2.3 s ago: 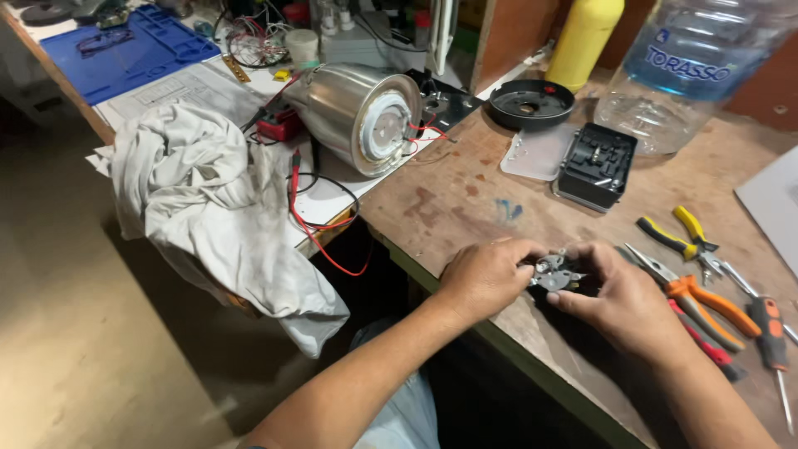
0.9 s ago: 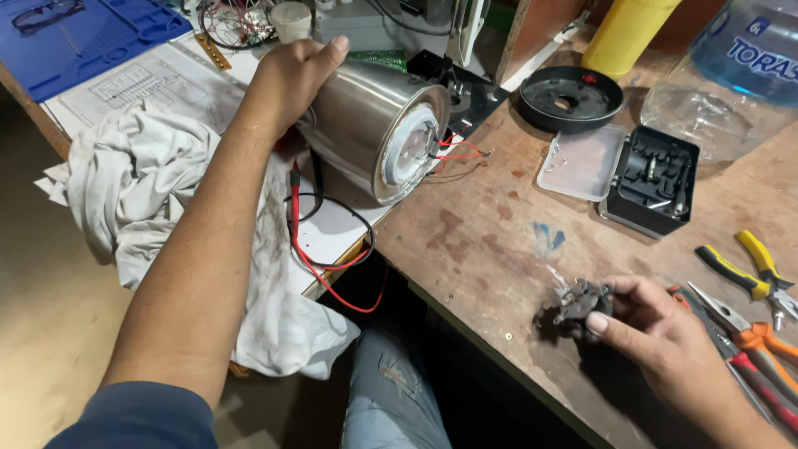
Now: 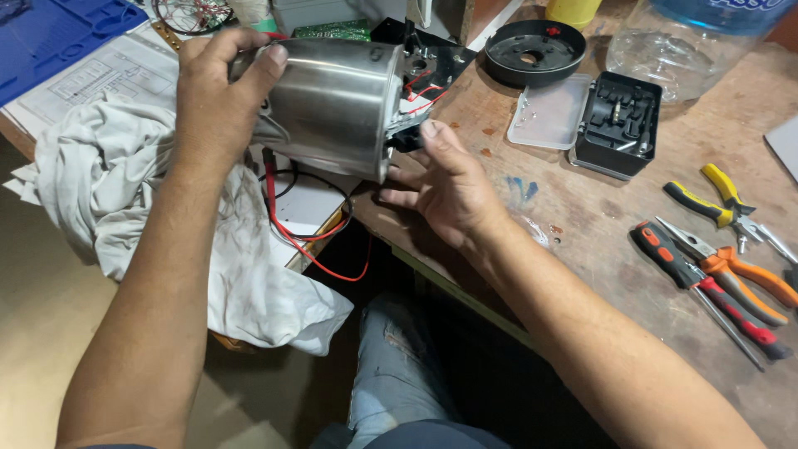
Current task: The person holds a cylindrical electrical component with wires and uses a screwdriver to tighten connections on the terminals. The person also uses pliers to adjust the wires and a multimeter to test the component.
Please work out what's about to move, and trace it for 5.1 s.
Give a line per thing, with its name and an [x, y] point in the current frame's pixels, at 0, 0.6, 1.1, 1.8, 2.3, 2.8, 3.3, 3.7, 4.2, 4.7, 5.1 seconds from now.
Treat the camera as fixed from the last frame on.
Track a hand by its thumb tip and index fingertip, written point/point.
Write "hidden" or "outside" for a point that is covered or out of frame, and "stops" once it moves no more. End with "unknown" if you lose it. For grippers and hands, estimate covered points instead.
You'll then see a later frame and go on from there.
stainless steel electric kettle: [327, 106] [482, 337] [460, 404] outside outside outside outside outside outside outside outside
black and metal kettle thermostat connector: [407, 131] outside outside outside outside outside outside outside outside outside outside
left hand: [276, 52]/[267, 38] [396, 442]/[331, 314] outside/[406, 360] outside/[456, 392] outside/[487, 433] outside/[473, 434] outside/[439, 406] outside/[468, 420] outside/[485, 433] outside/[469, 427] outside/[495, 412]
right hand: [425, 130]/[417, 129] outside/[683, 395] outside outside outside outside outside outside outside outside outside

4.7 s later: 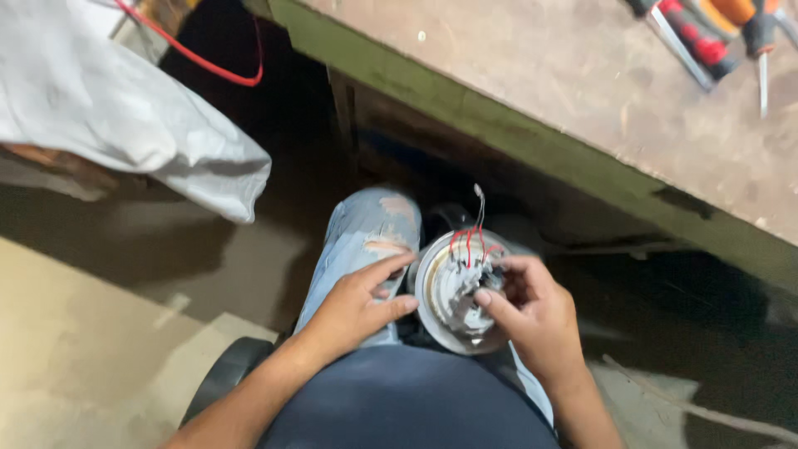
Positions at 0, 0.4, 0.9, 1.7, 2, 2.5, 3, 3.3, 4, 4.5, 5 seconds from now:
stainless steel electric kettle: [468, 291] [481, 290] outside outside outside outside outside outside outside outside outside
black and metal kettle thermostat connector: [471, 297] [556, 280] hidden hidden outside outside outside outside outside hidden hidden
left hand: [415, 301]/[415, 256] [445, 354]/[440, 237] outside outside outside outside outside outside outside outside outside
right hand: [479, 296]/[494, 267] [570, 290]/[555, 272] unknown

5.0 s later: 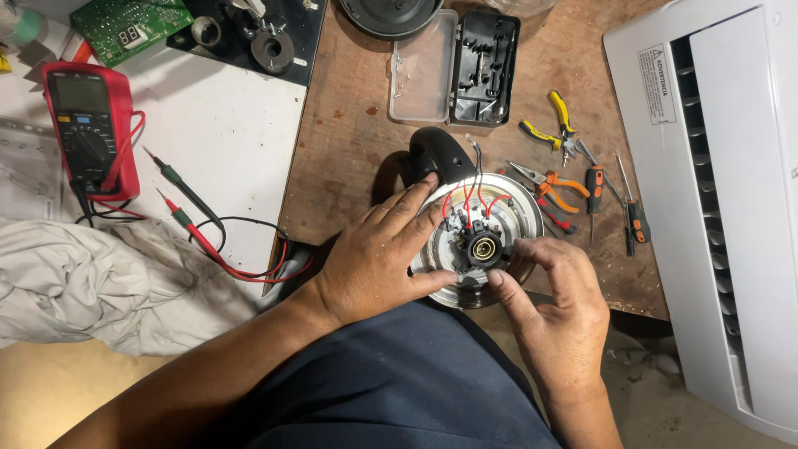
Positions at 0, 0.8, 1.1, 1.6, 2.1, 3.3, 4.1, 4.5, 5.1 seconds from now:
stainless steel electric kettle: [475, 234] [476, 228] [473, 234] [470, 231] [469, 234] [459, 231] [477, 222] stops
black and metal kettle thermostat connector: [483, 247] [483, 247] [483, 247] [465, 244] [464, 241] [454, 237] [477, 230] [498, 236] [495, 234]
left hand: [456, 274]/[444, 203] [454, 267]/[434, 200] [445, 271]/[429, 211] [464, 279]/[466, 259] [457, 280]/[461, 258] [442, 265]/[448, 265] [463, 257]/[482, 243] [479, 264]/[500, 246] [485, 262]/[501, 248]
right hand: [495, 272]/[517, 247] [488, 280]/[503, 260] [487, 280]/[503, 264] [481, 281]/[496, 264] [491, 291]/[496, 274] [414, 67]/[427, 71] [511, 261]/[515, 268] [516, 260]/[513, 265] [523, 265]/[520, 256]

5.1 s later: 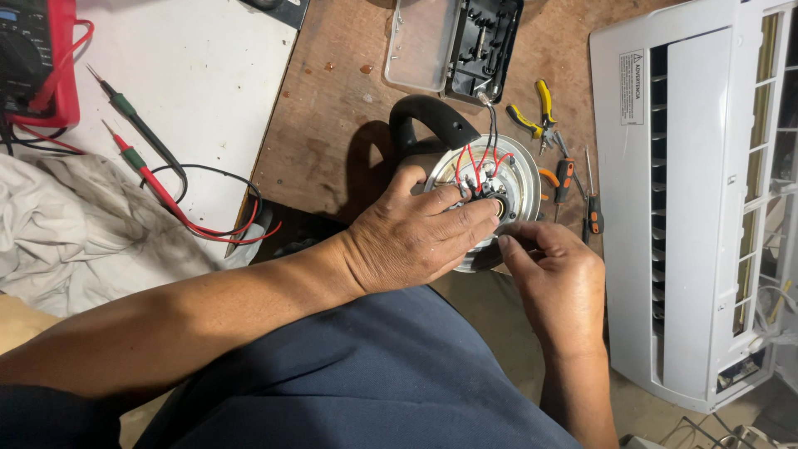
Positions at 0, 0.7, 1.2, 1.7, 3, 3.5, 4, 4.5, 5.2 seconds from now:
black and metal kettle thermostat connector: [494, 206] [496, 202] [495, 201] [493, 205] [475, 217] [476, 207] [479, 211] [481, 212] [487, 217]
left hand: [477, 234]/[496, 221] [473, 234]/[495, 212] [472, 232]/[493, 213] [467, 233]/[496, 216] [456, 240]/[457, 242] [465, 235]/[462, 236] [467, 226]/[466, 229] [467, 221]/[463, 231] [473, 226]/[474, 232]
right hand: [506, 242]/[503, 233] [492, 234]/[503, 248] [489, 232]/[505, 248] [494, 241]/[495, 237] [468, 78]/[468, 75] [406, 41]/[412, 46] [397, 39]/[407, 31] [566, 299]/[573, 302] [588, 357]/[572, 340]

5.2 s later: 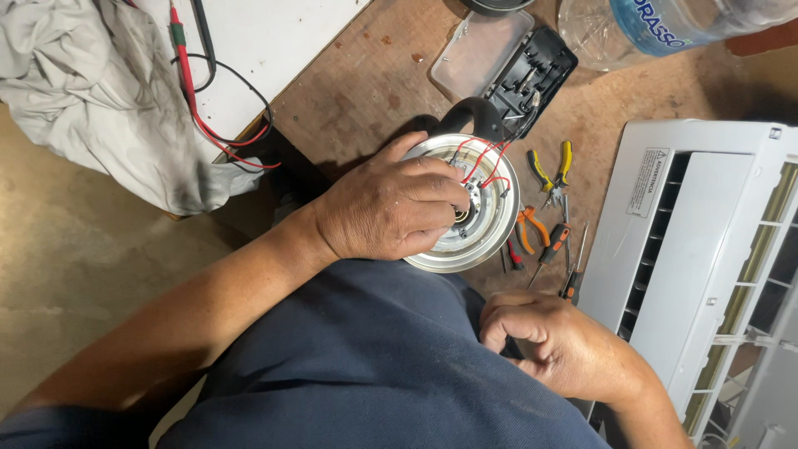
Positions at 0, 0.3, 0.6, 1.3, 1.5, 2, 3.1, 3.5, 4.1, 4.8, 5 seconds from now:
long metal socket driver: [567, 249] [567, 249] [567, 249] [567, 249] [567, 249] [567, 249] [567, 249] [567, 249] [567, 249] [605, 220] [611, 217]
left hand: [448, 211]/[447, 220] [445, 215]/[445, 218] [448, 215]/[456, 217] [450, 215]/[452, 220] [450, 214]/[448, 219] [456, 213]/[455, 217] [469, 217]/[448, 216] [463, 211]/[448, 213] [466, 206]/[461, 215] [468, 209]/[463, 215] [468, 213]/[463, 217]
right hand: [502, 367]/[496, 359] [490, 323]/[502, 324] [503, 216]/[506, 216] [497, 199]/[487, 192] [498, 200]/[486, 192] [500, 208]/[495, 192] [541, 238]/[540, 234] [511, 254]/[511, 256] [584, 268]/[580, 276] [587, 247]/[592, 244] [603, 233]/[590, 246]

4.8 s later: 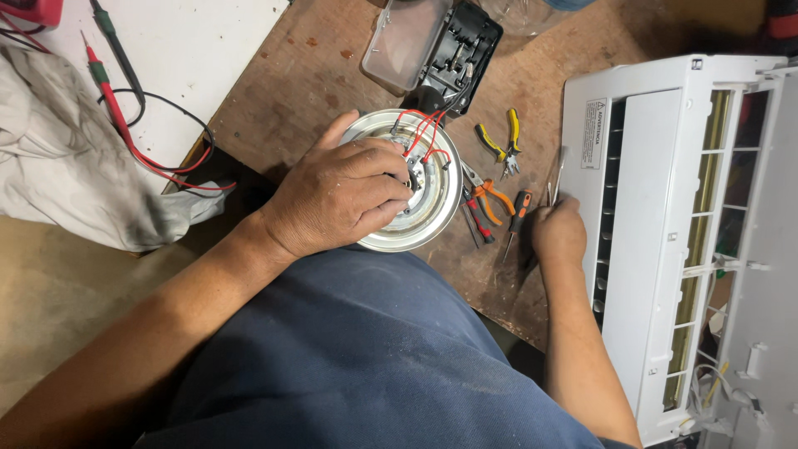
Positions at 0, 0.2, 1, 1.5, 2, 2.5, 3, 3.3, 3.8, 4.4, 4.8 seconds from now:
long metal socket driver: [557, 181] [557, 177] [552, 124] [531, 110] [502, 126] [583, 141] [593, 161] [499, 209] [505, 199] [478, 193] [503, 205]
left hand: [408, 194]/[404, 200] [408, 197]/[404, 202] [406, 194]/[401, 200] [407, 194]/[403, 201] [408, 196]/[404, 203] [411, 196]/[406, 203] [411, 202]/[400, 200] [412, 206]/[402, 203] [410, 208]/[403, 206] [421, 204]/[416, 193] [424, 205]/[417, 192]
right hand: [553, 211]/[558, 207] [561, 194]/[552, 209] [556, 151]/[549, 156] [543, 138]/[544, 142] [522, 147]/[528, 140] [549, 138]/[551, 138] [553, 151]/[539, 153] [461, 184]/[460, 177] [466, 186]/[455, 188] [476, 187]/[458, 192] [472, 194]/[460, 193]

